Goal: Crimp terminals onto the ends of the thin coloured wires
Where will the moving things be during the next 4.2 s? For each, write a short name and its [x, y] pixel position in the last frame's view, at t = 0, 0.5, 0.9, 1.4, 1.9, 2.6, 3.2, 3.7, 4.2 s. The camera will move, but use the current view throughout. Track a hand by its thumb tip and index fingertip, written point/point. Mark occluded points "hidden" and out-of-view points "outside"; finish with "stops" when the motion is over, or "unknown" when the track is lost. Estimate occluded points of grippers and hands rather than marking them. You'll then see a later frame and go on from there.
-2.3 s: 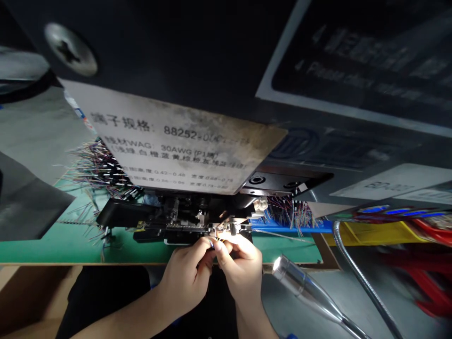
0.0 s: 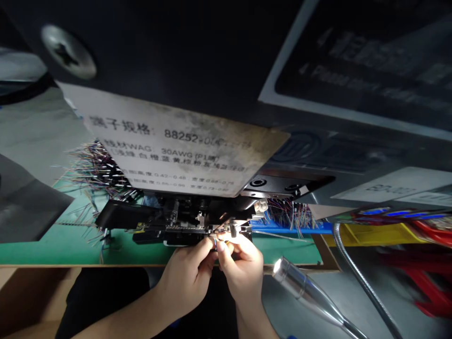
right hand: [218, 242]/[216, 241] [219, 246]/[214, 251] [216, 243]/[211, 239] [217, 243]/[217, 244] [222, 244]/[222, 255] [220, 241]/[216, 241] [219, 243]/[218, 250] [219, 242]/[220, 246] [218, 243]/[215, 244]

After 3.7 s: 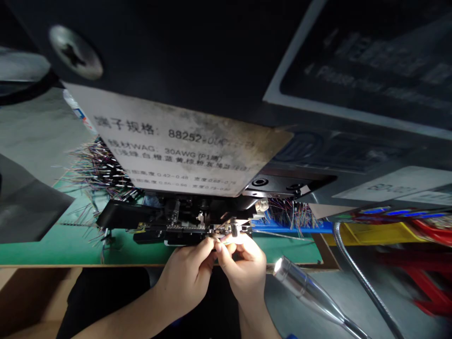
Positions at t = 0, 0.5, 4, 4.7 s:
bundle of thin coloured wires with black sleeve: hidden hidden [29, 294] [92, 292]
left hand: [208, 252]/[217, 258] [211, 254]/[220, 258] [24, 306]/[36, 311] [99, 285]/[121, 260]
right hand: [220, 242]/[221, 246] [220, 243]/[216, 244] outside/[154, 337] [103, 305]/[114, 261]

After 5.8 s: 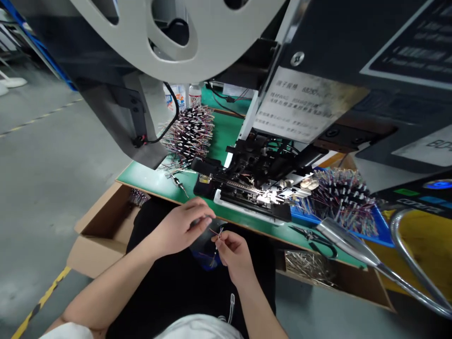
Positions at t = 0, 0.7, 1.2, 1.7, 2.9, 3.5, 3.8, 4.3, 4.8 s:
bundle of thin coloured wires with black sleeve: [218, 239] [217, 247] [218, 251] [226, 240] [234, 244] [278, 230] [269, 216] [262, 210] [263, 208]
left hand: [209, 218]/[215, 218] [215, 238]/[218, 243] [215, 243]/[220, 249] [216, 249]/[232, 237] [233, 250]/[235, 248] [287, 238]/[279, 237] [272, 221]/[270, 221] [259, 215]/[263, 217] [259, 211]/[263, 215]
right hand: [214, 238]/[214, 243] [215, 239]/[220, 248] [220, 246]/[222, 252] [226, 238]/[222, 239] [236, 241]/[235, 241] [286, 226]/[279, 226] [277, 205]/[273, 208] [265, 204]/[266, 201] [266, 202]/[264, 201]

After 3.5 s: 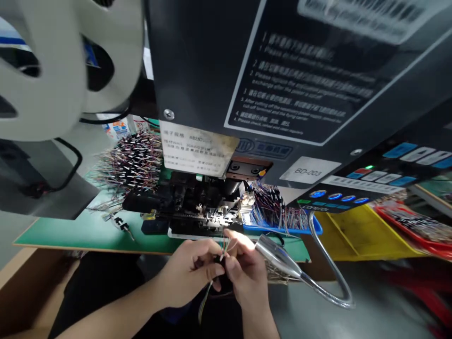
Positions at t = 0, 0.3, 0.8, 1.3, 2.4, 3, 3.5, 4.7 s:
bundle of thin coloured wires with black sleeve: [221, 259] [218, 241] [211, 235] stops
left hand: [228, 267]/[224, 266] [221, 246]/[220, 245] [210, 241]/[214, 242] [210, 237]/[213, 241] [210, 240]/[212, 247] [210, 241]/[214, 246] [210, 239]/[216, 241] [210, 239]/[216, 242]
right hand: [226, 254]/[224, 253] [222, 229]/[221, 231] [213, 228]/[214, 225] [213, 226]/[213, 225] [215, 227]/[215, 228] [215, 228]/[214, 223] [216, 225]/[215, 226] [215, 229]/[216, 232]

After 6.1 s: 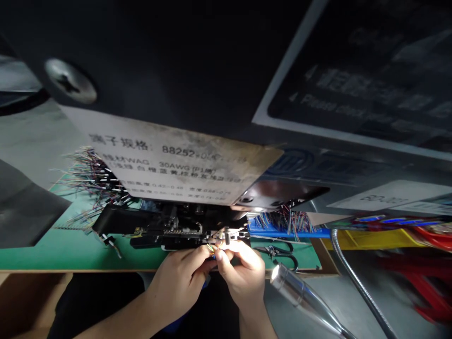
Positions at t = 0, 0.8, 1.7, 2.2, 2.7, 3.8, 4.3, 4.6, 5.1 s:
left hand: [206, 260]/[217, 262] [209, 262]/[217, 263] [207, 260]/[217, 260] [212, 267]/[220, 261] [208, 260]/[218, 255] [214, 265]/[212, 270] [209, 260]/[212, 266] [209, 260]/[217, 260] [209, 259]/[215, 265]
right hand: [218, 248]/[215, 251] [221, 250]/[219, 254] [217, 249]/[215, 243] [219, 253]/[221, 260] [218, 249]/[213, 246] [217, 251]/[221, 259] [217, 249]/[215, 245] [216, 250]/[218, 247] [217, 250]/[211, 245]

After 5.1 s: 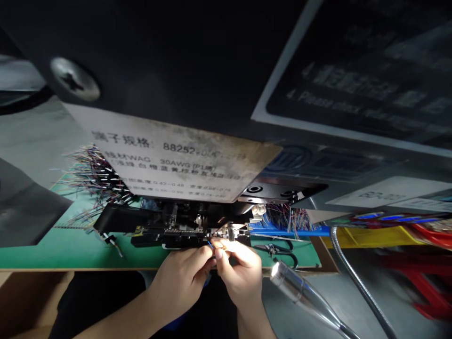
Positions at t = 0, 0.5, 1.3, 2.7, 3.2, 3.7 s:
bundle of thin coloured wires with black sleeve: [213, 250] [215, 251] [216, 250] [365, 283] hidden hidden
right hand: [218, 247]/[211, 243] [217, 248]/[217, 248] [220, 248]/[211, 244] [339, 286]/[329, 291] [314, 202]/[315, 202] [285, 302]/[287, 291]

